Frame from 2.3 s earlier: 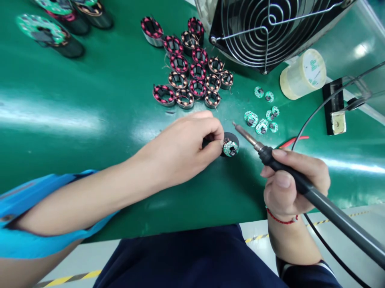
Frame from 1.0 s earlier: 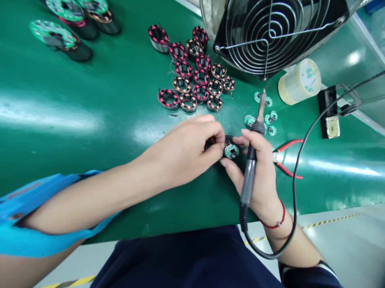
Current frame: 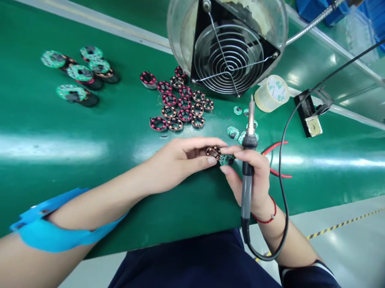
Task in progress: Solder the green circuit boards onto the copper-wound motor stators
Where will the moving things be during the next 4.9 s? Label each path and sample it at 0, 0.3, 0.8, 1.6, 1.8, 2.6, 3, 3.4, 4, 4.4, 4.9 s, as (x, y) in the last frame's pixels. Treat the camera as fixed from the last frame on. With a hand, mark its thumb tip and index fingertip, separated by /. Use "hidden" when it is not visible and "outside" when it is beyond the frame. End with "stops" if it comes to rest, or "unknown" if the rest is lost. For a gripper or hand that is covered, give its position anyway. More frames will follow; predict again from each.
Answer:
soldering iron: (248, 164) (244, 166) (229, 163) (241, 164) (236, 165) (238, 171) (248, 164) (276, 148) (267, 147) (263, 158) (257, 163)
copper-wound stator with green circuit board: (219, 156) (219, 161) (211, 157) (214, 164) (212, 166) (214, 173) (212, 172) (140, 115) (126, 106) (116, 99) (101, 89)
red-wound stator: (149, 80) (149, 80) (149, 80) (149, 80) (149, 80) (149, 80) (149, 80) (149, 80) (185, 110) (208, 130) (238, 155)
left hand: (218, 159)/(225, 152) (226, 161)/(228, 153) (219, 161)/(215, 153) (210, 163)/(213, 158) (207, 166)/(212, 162) (210, 169)/(209, 167) (211, 169)/(212, 165) (133, 109)/(139, 110) (151, 89)/(156, 74) (188, 111)/(172, 113) (249, 152)/(226, 152)
right hand: (224, 167)/(229, 157) (219, 170)/(221, 160) (212, 164)/(205, 153) (218, 161)/(220, 146) (215, 162)/(213, 150) (217, 164)/(219, 157) (232, 156)/(231, 145) (261, 132)/(267, 120) (258, 137)/(259, 123) (256, 143)/(251, 126) (232, 161)/(249, 140)

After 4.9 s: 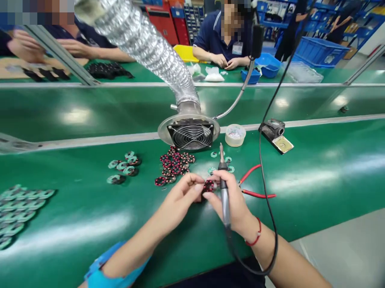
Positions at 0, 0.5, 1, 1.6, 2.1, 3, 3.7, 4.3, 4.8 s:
soldering iron: (224, 189) (209, 199) (204, 213) (211, 195) (235, 173) (243, 169) (243, 171) (239, 171) (225, 182)
red-wound stator: (209, 187) (198, 198) (188, 210) (197, 195) stops
left hand: (209, 183)/(203, 188) (197, 195)/(186, 208) (188, 200)/(183, 213) (177, 189)/(174, 197) (213, 171)/(217, 168) (207, 165)/(211, 165) (215, 162)/(218, 158) (210, 175)/(210, 173) (216, 181)/(204, 178)
right hand: (206, 193)/(209, 174) (198, 204)/(189, 192) (195, 214)/(181, 205) (201, 198)/(195, 188) (229, 174)/(222, 164) (234, 167)/(230, 158) (236, 164)/(227, 156) (235, 164)/(224, 156) (212, 179)/(208, 165)

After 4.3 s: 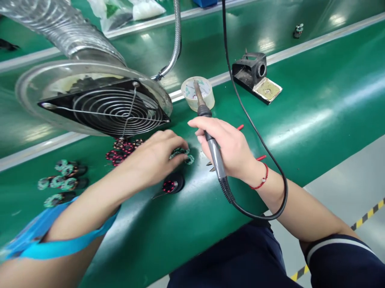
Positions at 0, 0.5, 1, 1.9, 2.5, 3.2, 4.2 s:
soldering iron: (212, 142) (197, 160) (192, 171) (178, 186) (179, 186) (177, 185) hidden
round green circuit board: hidden (174, 167) (171, 174) (165, 185) (170, 185) (168, 186) (174, 182)
left hand: (185, 155)/(186, 153) (181, 164)/(166, 164) (174, 189)/(178, 173) (167, 187)/(173, 184) (163, 184)/(170, 189) stops
right hand: (201, 134)/(182, 127) (179, 162)/(164, 146) (178, 177)/(156, 161) (176, 187)/(150, 180) (176, 188)/(150, 178) (173, 182)/(148, 181) unknown

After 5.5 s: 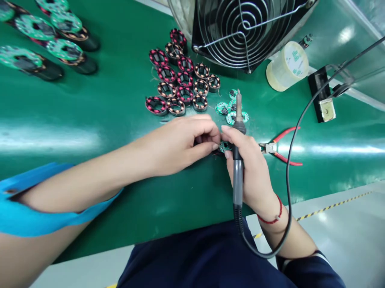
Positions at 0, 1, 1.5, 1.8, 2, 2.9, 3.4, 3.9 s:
soldering iron: (238, 158) (244, 172) (289, 178) (291, 181) (292, 183) (252, 157) (240, 153) (244, 158)
left hand: (216, 142)/(212, 148) (215, 142)/(211, 149) (213, 143)/(210, 148) (212, 141)/(208, 150) (212, 142)/(208, 151) (211, 142)/(209, 150) (216, 152)/(211, 150) (219, 144)/(215, 150)
right hand: (227, 152)/(216, 129) (235, 155)/(222, 136) (262, 164)/(262, 136) unknown

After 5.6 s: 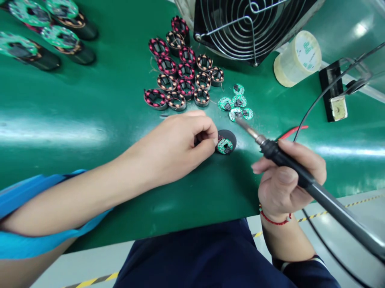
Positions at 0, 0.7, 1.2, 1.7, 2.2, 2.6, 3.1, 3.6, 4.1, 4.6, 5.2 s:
soldering iron: (301, 175) (256, 162) (266, 165) (268, 174) (275, 178) (274, 183) (254, 175) (260, 167) (262, 167) (251, 166) (263, 168)
red-wound stator: (223, 146) (222, 147) (212, 140) (225, 143) (229, 148) (233, 155) (228, 150) (139, 89) (119, 70) (95, 47) (95, 47)
round green circuit board: (225, 146) (232, 148) (237, 146) (236, 154) (241, 156) (239, 160) (228, 148) (132, 74) (112, 58) (88, 41) (88, 41)
red-wound stator: (156, 98) (156, 98) (156, 98) (156, 98) (156, 98) (156, 98) (156, 98) (156, 98) (156, 98) (213, 144) (238, 153)
left hand: (211, 139)/(209, 148) (223, 152)/(227, 145) (226, 148)/(220, 144) (233, 139)/(243, 136) (236, 145)/(247, 143) (236, 148)/(251, 146) (236, 144)/(246, 152) (144, 78)/(159, 83) (137, 86)/(135, 83) (216, 151)/(207, 139) (224, 156)/(217, 146)
right hand: (276, 170)/(284, 134) (232, 155)/(239, 133) (236, 155)/(252, 138) (238, 161)/(246, 151) (242, 165)/(263, 153) (243, 169)/(268, 158) (236, 155)/(232, 142) (236, 158)/(246, 135) (239, 157)/(246, 134) (216, 163)/(236, 133) (231, 161)/(253, 136)

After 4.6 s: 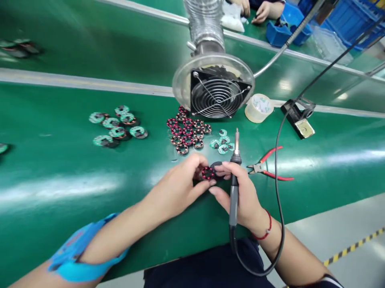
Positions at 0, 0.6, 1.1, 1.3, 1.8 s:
red-wound stator: (208, 173) (221, 176) (218, 178) (219, 179) (215, 181)
left hand: (210, 178)/(204, 170) (214, 180)/(210, 174) (216, 178)/(205, 189) (214, 174)/(203, 187) (209, 168)/(202, 176)
right hand: (211, 187)/(218, 163) (221, 183)/(225, 164) (214, 183)/(216, 165) (215, 182)/(211, 169) (215, 185)/(206, 172)

